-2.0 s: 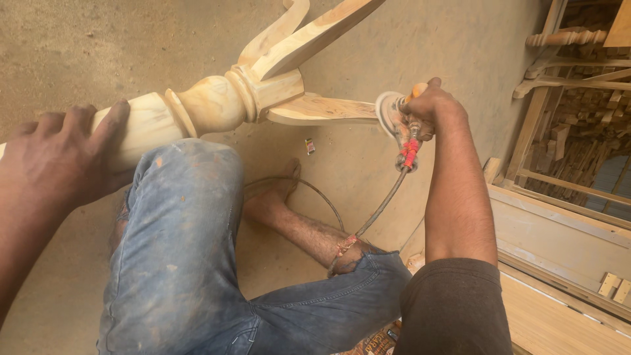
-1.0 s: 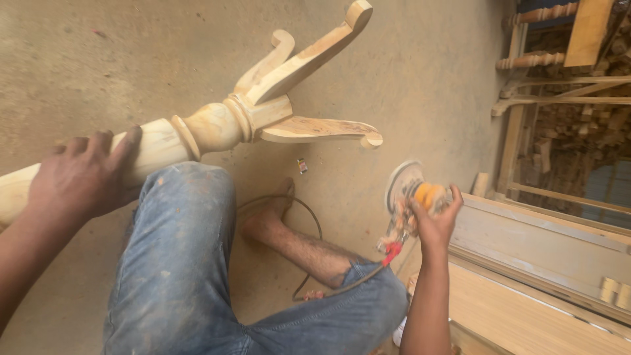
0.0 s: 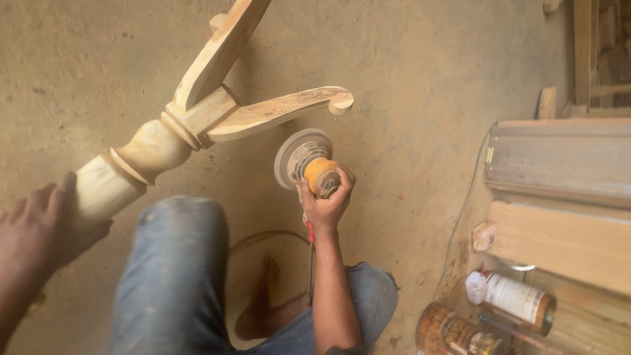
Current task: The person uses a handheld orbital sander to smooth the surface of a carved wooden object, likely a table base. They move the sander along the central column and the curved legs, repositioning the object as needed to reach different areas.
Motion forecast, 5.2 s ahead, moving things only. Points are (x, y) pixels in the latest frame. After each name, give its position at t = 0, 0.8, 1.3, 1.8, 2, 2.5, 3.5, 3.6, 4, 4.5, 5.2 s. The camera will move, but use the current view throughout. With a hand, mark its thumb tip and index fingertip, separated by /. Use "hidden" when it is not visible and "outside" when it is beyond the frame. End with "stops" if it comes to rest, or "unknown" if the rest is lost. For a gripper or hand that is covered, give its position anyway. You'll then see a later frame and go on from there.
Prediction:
orange handheld orbital sander: (314, 168) (296, 124) (289, 132) (294, 130) (294, 135) (286, 140) (299, 126) (280, 131) (257, 148) (295, 120) (310, 134)
carved wooden stand with curved legs: (118, 177) (105, 182) (99, 185) (108, 181) (108, 178) (111, 179) (110, 175) (111, 174) (104, 175) stops
left hand: (104, 228)/(67, 179) (97, 231)/(51, 185) (89, 232)/(45, 183) (102, 227)/(57, 180) (100, 229)/(59, 178) (103, 233)/(62, 177) (97, 218)/(67, 171) (102, 222)/(67, 173) (100, 229)/(66, 175) stops
right hand: (303, 177)/(338, 165) (281, 133)/(315, 125) (279, 141)/(311, 130) (282, 139)/(314, 126) (282, 142)/(315, 129) (273, 145)/(307, 135) (281, 131)/(319, 123) (261, 137)/(300, 127) (240, 154)/(279, 141) (279, 127)/(317, 116) (295, 139)/(330, 131)

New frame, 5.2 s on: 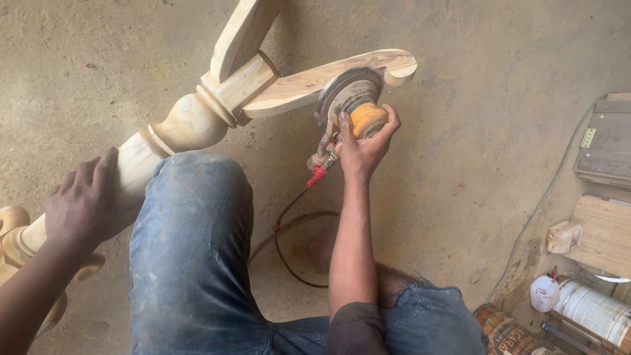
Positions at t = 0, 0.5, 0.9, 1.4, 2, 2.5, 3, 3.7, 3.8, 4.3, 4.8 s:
orange handheld orbital sander: (359, 109) (309, 121) (330, 111) (286, 114) (333, 106) (292, 127) (281, 140) (297, 132) (303, 139) (293, 116) (294, 122)
carved wooden stand with curved legs: (147, 149) (160, 152) (165, 147) (168, 145) (153, 134) stops
left hand: (146, 202)/(114, 148) (153, 206)/(115, 149) (160, 200)/(124, 141) (164, 196)/(130, 139) (293, 208)/(246, 153) (298, 143)/(264, 124) (285, 156)/(255, 130) (311, 141)/(277, 123) (310, 146)/(277, 130) (301, 128)/(269, 111) (303, 130)/(274, 117)
right hand: (341, 114)/(383, 105) (290, 126)/(335, 118) (314, 117)/(344, 110) (274, 125)/(303, 112) (321, 128)/(360, 92) (291, 180)/(300, 147) (337, 248)/(323, 203) (525, 15)/(539, 2) (520, 3)/outside (424, 10)/(421, 9) (424, 20)/(419, 16)

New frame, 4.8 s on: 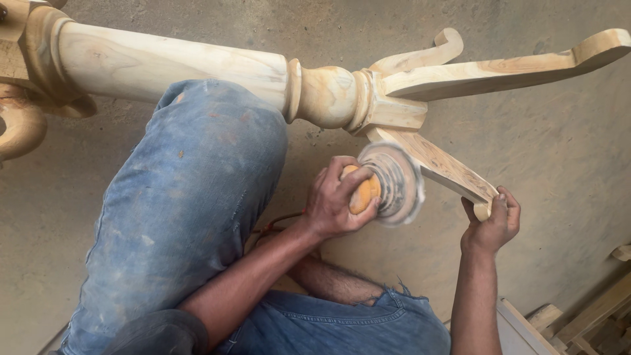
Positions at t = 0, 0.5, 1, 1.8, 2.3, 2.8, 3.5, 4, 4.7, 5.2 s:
orange handheld orbital sander: (377, 187) (385, 170) (392, 161) (370, 173) (379, 188) (406, 158) (411, 199) (392, 173) (384, 181) (385, 162)
carved wooden stand with curved legs: (254, 76) (254, 75) (258, 71) (258, 69) (257, 70) (255, 65) (276, 55) (271, 58) (259, 61) (247, 65)
left hand: (374, 198)/(368, 170) (384, 185)/(375, 156) (386, 169)/(379, 138) (371, 192)/(361, 163) (386, 212)/(376, 179) (411, 186)/(397, 159) (411, 219)/(414, 188) (394, 194)/(380, 162) (383, 196)/(367, 163) (388, 172)/(367, 140)
right hand: (503, 197)/(500, 189) (504, 197)/(501, 189) (504, 194)/(501, 188) (504, 193)/(500, 186) (504, 194)/(500, 187) (507, 195)/(503, 187) (515, 184)/(511, 179) (512, 188)/(506, 182) (505, 191)/(501, 183) (501, 196)/(497, 188)

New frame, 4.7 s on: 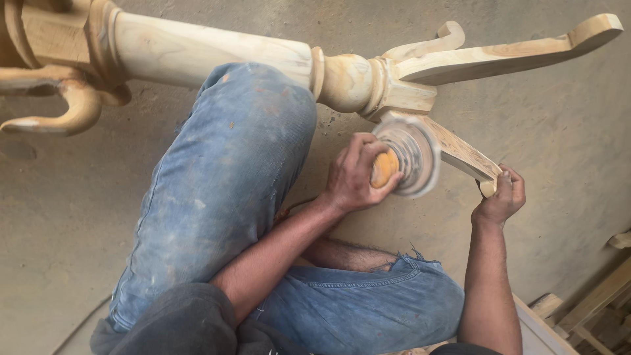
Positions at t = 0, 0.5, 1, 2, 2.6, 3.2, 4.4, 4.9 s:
orange handheld orbital sander: (398, 162) (401, 143) (371, 166) (392, 203) (400, 216) (339, 139) (355, 107) (411, 172)
carved wooden stand with curved legs: (278, 57) (265, 60) stops
left hand: (397, 176)/(382, 146) (403, 152)/(384, 123) (374, 170)/(355, 144) (389, 221)/(382, 181) (409, 289)/(418, 234) (336, 175)/(358, 155) (365, 143)/(373, 115) (421, 222)/(426, 174)
right hand: (506, 173)/(502, 166) (503, 178)/(499, 171) (501, 175)/(496, 169) (373, 256)/(411, 228) (374, 240)/(412, 220) (325, 154)/(359, 150) (369, 131)/(367, 113) (406, 186)/(445, 171)

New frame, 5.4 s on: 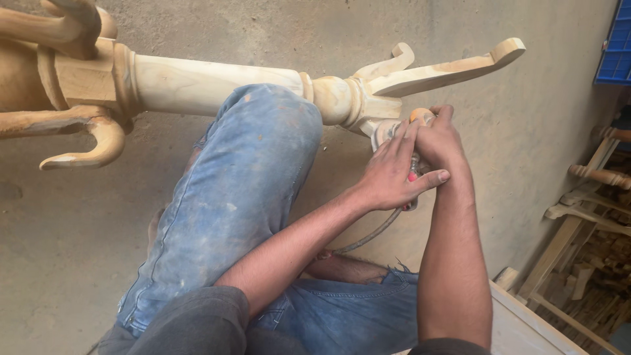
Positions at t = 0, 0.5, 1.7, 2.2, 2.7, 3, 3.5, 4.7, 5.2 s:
orange handheld orbital sander: (406, 128) (391, 123) (431, 168) (439, 241) (424, 280) (425, 264) (424, 234) (351, 105) (334, 100)
carved wooden stand with curved legs: (258, 78) (258, 78) (219, 82) (221, 93) (218, 90) (254, 98) (335, 79) (363, 74) (360, 73)
left hand: (443, 179)/(413, 119) (461, 181)/(410, 112) (164, 140)/(118, 92) (113, 170)/(79, 119) (112, 182)/(86, 140) (168, 160)/(147, 121) (295, 148)/(274, 99) (206, 140)/(206, 127) (226, 121)/(224, 127)
right hand: (411, 123)/(437, 110) (406, 115)/(424, 104) (413, 176)/(462, 157) (424, 256)/(469, 256) (415, 288)/(454, 293) (414, 272)/(455, 277) (416, 242)/(458, 241) (354, 123)/(382, 72) (326, 115)/(356, 63)

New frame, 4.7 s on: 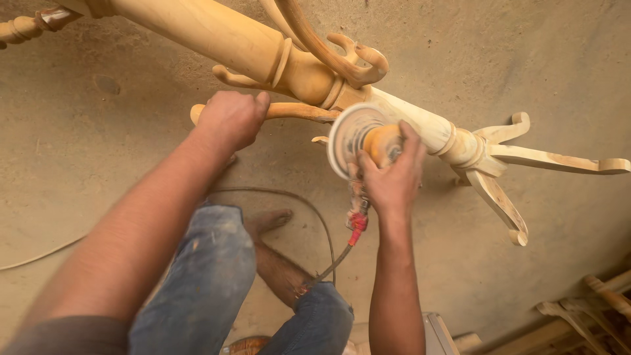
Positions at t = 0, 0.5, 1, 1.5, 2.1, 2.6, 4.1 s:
orange handheld orbital sander: (369, 142) (358, 132) (352, 143) (328, 125) (340, 116) (346, 116) (335, 128)
left hand: (248, 118)/(252, 108) (270, 108)/(268, 111) (311, 199)/(292, 165) (371, 180)/(317, 132) (373, 176)/(329, 120) (380, 176)/(336, 121) (362, 182)/(317, 129)
right hand: (365, 158)/(406, 128) (346, 141)/(389, 111) (346, 147)/(382, 115) (318, 135)/(355, 102) (330, 128)/(368, 108) (337, 128)/(374, 106) (318, 140)/(359, 111)

